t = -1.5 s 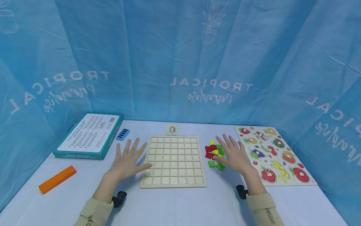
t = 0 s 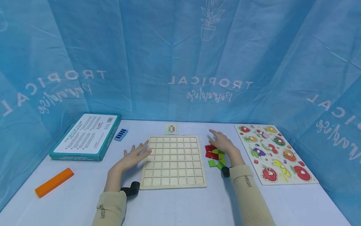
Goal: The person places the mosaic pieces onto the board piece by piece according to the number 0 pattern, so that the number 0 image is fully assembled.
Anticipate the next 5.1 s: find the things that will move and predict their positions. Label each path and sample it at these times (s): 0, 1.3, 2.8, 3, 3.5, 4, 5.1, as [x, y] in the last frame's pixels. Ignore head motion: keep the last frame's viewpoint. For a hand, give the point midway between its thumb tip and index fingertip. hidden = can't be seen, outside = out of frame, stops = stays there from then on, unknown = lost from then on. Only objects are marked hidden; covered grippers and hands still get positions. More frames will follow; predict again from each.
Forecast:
yellow triangle mosaic piece: hidden [211, 142] [198, 136] [196, 136] [190, 136] [185, 137] [174, 139]
left hand: [145, 145] [145, 158] stops
right hand: [205, 135] [208, 142] [195, 135] [192, 135] [187, 134] [181, 136] [171, 137]

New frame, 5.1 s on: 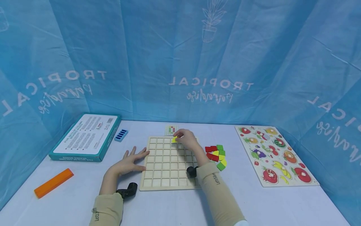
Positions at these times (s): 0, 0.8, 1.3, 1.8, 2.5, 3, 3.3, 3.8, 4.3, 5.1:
yellow triangle mosaic piece: [174, 140] [167, 145] stops
right hand: [171, 138] [164, 142] [165, 143] [165, 145] [165, 144] [173, 142] [179, 140] [189, 142] [198, 144] [210, 153]

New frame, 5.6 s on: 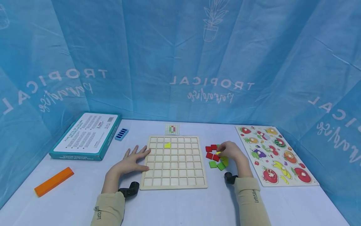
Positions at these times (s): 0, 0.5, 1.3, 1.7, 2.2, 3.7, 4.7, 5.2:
yellow triangle mosaic piece: [218, 153] [219, 154] [220, 154] [220, 154] [216, 146] [185, 140] [181, 144] [180, 145]
right hand: [213, 153] [215, 154] [215, 154] [214, 154] [212, 146] [183, 139] [178, 142] [177, 144]

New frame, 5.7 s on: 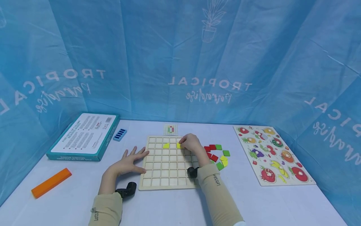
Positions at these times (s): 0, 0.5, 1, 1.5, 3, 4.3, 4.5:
red square mosaic piece: [207, 149] [207, 149] hidden hidden [207, 149] [194, 141] [191, 141]
right hand: [176, 144] [178, 142] [186, 142] [194, 142] [203, 149] [190, 139] [188, 139]

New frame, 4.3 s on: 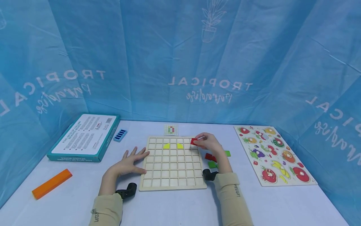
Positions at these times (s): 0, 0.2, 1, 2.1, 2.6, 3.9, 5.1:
red square mosaic piece: [194, 141] [191, 141] [181, 143] [173, 145] stops
right hand: [191, 140] [188, 139] [177, 140] [172, 144] [172, 145] [177, 142] [198, 146]

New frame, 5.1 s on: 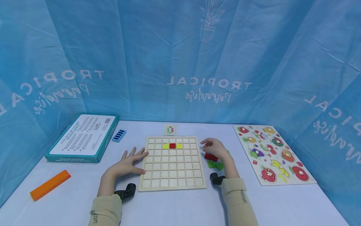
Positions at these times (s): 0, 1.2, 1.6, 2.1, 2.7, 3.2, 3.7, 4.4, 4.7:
red square mosaic piece: [208, 156] [208, 155] [210, 148] [205, 145] [196, 145] [188, 144] [182, 146] [180, 151] [180, 151]
right hand: [197, 146] [202, 153] [201, 147] [200, 143] [191, 143] [183, 141] [178, 143] [178, 149] [178, 149]

